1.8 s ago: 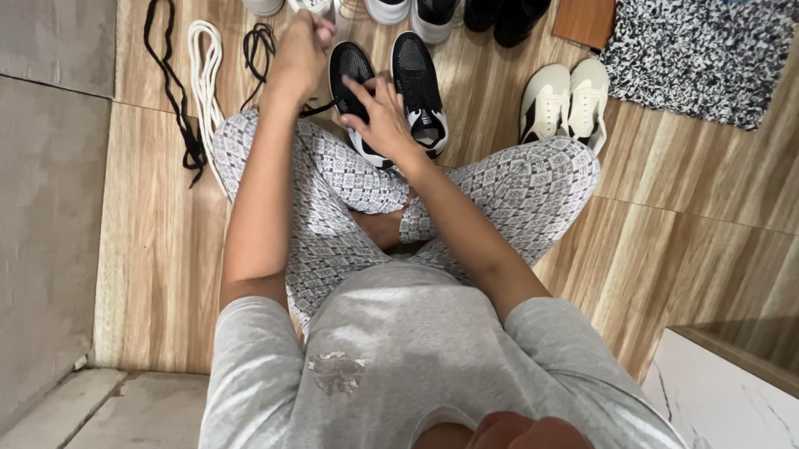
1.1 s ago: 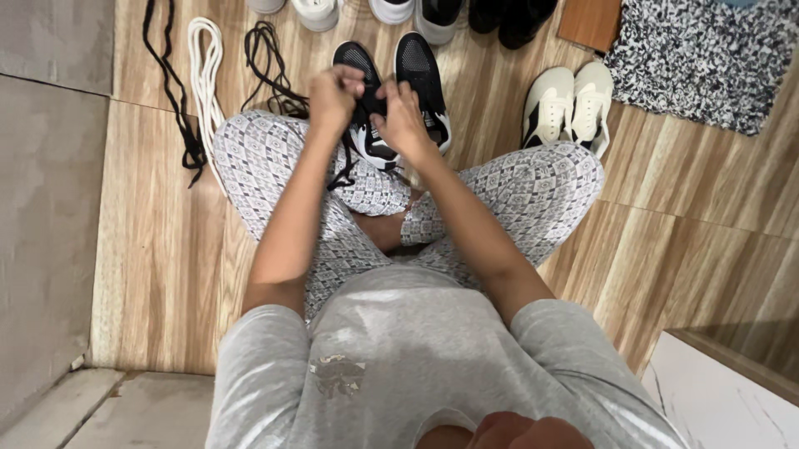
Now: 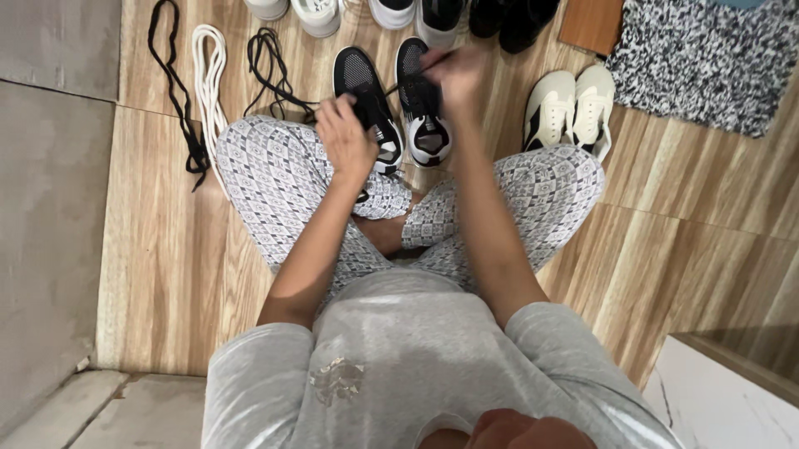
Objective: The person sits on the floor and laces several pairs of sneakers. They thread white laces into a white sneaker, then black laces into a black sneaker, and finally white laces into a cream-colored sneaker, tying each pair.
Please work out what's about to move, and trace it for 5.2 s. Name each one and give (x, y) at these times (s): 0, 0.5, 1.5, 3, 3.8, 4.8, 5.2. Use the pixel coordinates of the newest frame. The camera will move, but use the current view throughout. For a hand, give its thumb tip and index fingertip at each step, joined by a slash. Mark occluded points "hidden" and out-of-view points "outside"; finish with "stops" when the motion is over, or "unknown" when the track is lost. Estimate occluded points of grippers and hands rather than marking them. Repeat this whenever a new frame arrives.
black shoelace: (390, 91) (467, 92) (373, 118) (365, 171) (365, 160) (374, 118) (374, 114)
left hand: (370, 131)/(350, 103) (365, 124)/(356, 116) (356, 112)/(356, 112) (338, 100)/(348, 91) (360, 125)/(365, 107) (377, 105)/(373, 102) (377, 110)/(372, 108)
right hand: (447, 60)/(442, 64) (670, 54)/(663, 51) (371, 109)/(370, 107) (340, 142)/(330, 135) (397, 139)/(397, 144) (392, 112)/(393, 105) (392, 111)/(394, 105)

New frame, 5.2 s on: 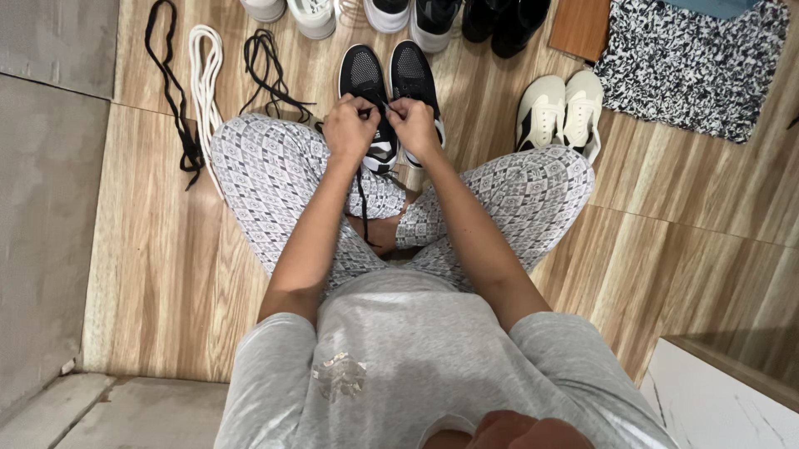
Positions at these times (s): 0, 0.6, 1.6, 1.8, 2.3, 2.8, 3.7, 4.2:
black shoelace: (372, 115) (373, 118) (377, 118) (379, 117) (444, 100) (365, 122) (345, 108) (372, 177)
left hand: (375, 110)/(370, 108) (375, 113)/(371, 110) (377, 112)/(376, 109) (381, 120)/(373, 103) (365, 129)/(351, 119) (358, 121)/(358, 115) (289, 65)/(303, 74) (405, 239)/(410, 233)
right hand: (389, 112)/(391, 106) (388, 113)/(391, 106) (393, 103)/(387, 104) (401, 99)/(398, 102) (607, 50)/(597, 56) (378, 112)/(378, 108) (382, 132)/(403, 83) (359, 122)/(353, 115)

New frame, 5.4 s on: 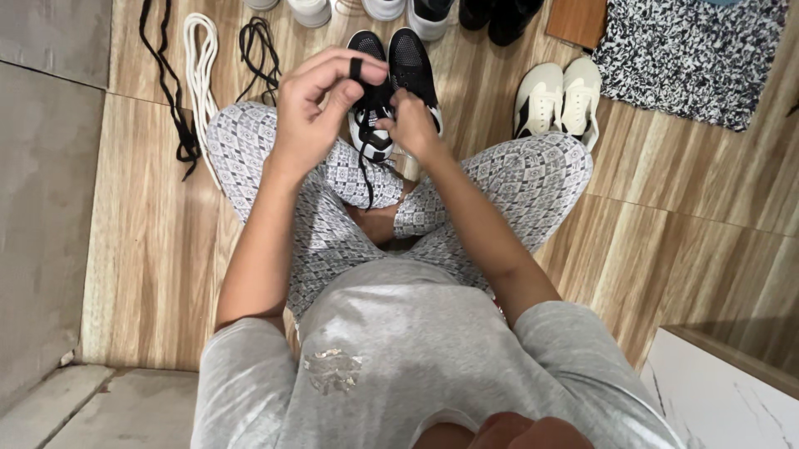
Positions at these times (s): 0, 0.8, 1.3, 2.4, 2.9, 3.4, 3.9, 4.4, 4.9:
black shoelace: (363, 110) (379, 112) (384, 104) (437, 94) (392, 99) (371, 109) (361, 112) (375, 136) (384, 194)
left hand: (364, 79)/(376, 77) (380, 103)/(382, 92) (387, 99)/(383, 84) (372, 124)/(358, 109) (371, 120)/(363, 114) (366, 116)/(362, 112) (354, 103)/(351, 104) (360, 115)/(367, 132) (413, 236)/(417, 229)
right hand: (377, 123)/(395, 102) (397, 108)/(398, 102) (396, 108)/(397, 103) (546, 50)/(534, 60) (470, 44)/(456, 47) (378, 111)/(377, 110) (375, 115)/(379, 97) (413, 91)/(406, 85) (365, 158)/(357, 154)

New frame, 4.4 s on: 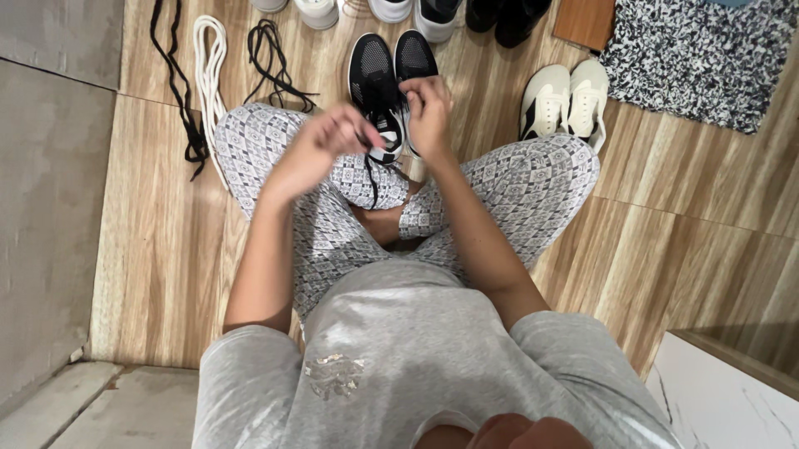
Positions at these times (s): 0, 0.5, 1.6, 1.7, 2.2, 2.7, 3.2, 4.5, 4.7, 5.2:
black shoelace: (372, 140) (383, 197) (385, 133) (388, 132) (391, 130) (392, 127) (416, 101) (385, 89) (381, 102) (387, 95)
left hand: (357, 119)/(365, 136) (412, 239)/(416, 232) (381, 96)/(390, 87) (391, 87)/(398, 76) (389, 115)/(386, 112) (390, 115)/(387, 112) (373, 132)/(366, 122) (395, 109)/(403, 111) (377, 117)/(377, 110) (374, 85)/(390, 84)
right hand: (412, 93)/(406, 88) (364, 160)/(357, 157) (390, 123)/(405, 111) (385, 124)/(400, 113) (399, 117)/(403, 113) (402, 109)/(400, 110) (484, 64)/(473, 63) (393, 69)/(383, 78) (381, 89)/(373, 94) (400, 78)/(390, 65)

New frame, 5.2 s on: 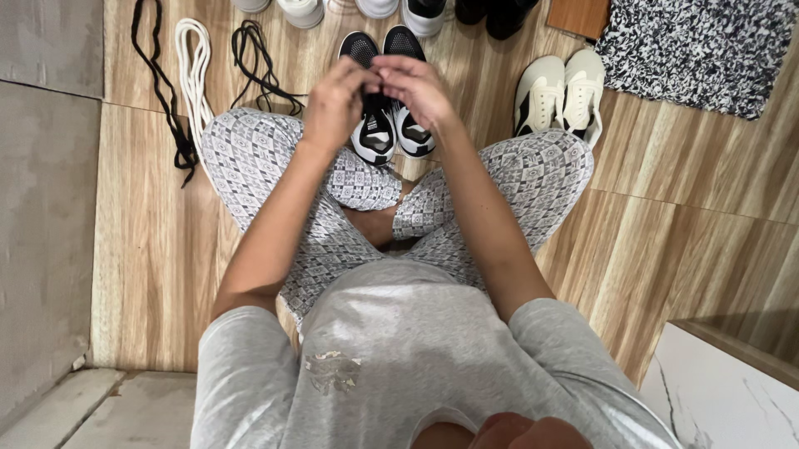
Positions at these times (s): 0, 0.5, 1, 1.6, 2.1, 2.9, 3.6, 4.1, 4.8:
black and white sneaker: (368, 100) (368, 100) (368, 100) (368, 100) (368, 100) (368, 100) (363, 91) (344, 64) (341, 60)
black shoelace: (373, 92) (368, 101) (366, 102) (371, 103) (370, 105) (377, 105) (350, 54) stops
black shoelace: (165, 92) (165, 92) (165, 92) (165, 92) (165, 92) (165, 92) (165, 92) (152, 91) (288, 62)
left hand: (359, 83)/(375, 82) (313, 114)/(313, 72) (362, 106)/(358, 115) (367, 97)/(370, 95) (371, 99)/(367, 102) (371, 113)/(369, 103) (341, 132)/(338, 126) (166, 140)/(153, 136) (297, 79)/(289, 79)
right hand: (386, 75)/(376, 61) (433, 84)/(415, 73) (384, 96)/(384, 103) (377, 104)/(378, 92) (375, 101)/(378, 95) (384, 98)/(383, 94) (386, 93)/(386, 77) (372, 91)/(368, 68) (310, 93)/(307, 63)

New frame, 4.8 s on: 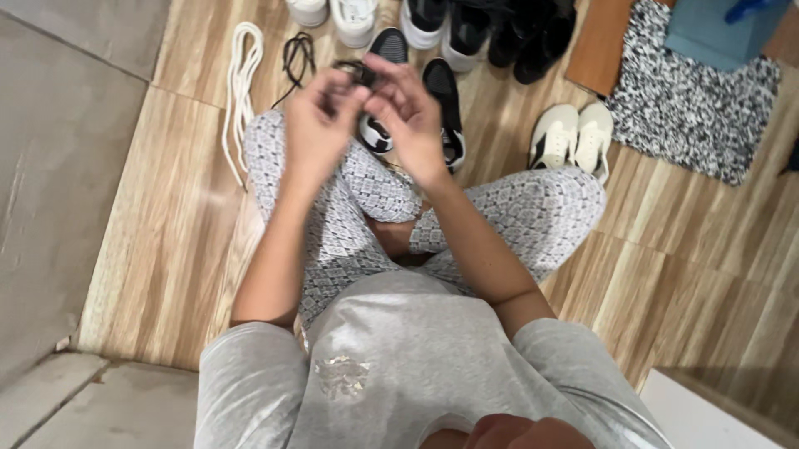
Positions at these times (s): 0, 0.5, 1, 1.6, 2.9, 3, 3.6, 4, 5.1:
black and white sneaker: (446, 112) (452, 113) (423, 125) stops
black shoelace: (356, 75) (548, 117) (523, 129) (506, 131) (503, 128) (506, 125) (506, 126) (503, 127) (490, 133)
left hand: (365, 90)/(356, 88) (482, 168)/(476, 155) (437, 160)/(427, 151) (431, 121)/(426, 113) (430, 113)/(429, 108) (430, 112)/(427, 103) (433, 112)/(420, 90) (405, 124)/(408, 107) (414, 106)/(415, 103)
right hand: (374, 103)/(377, 76) outside (563, 64)/(561, 70) (445, 111)/(443, 111) (435, 105)/(439, 106) (434, 104)/(440, 96) (433, 91)/(431, 90) (434, 96)/(433, 93) (421, 113)/(421, 111)

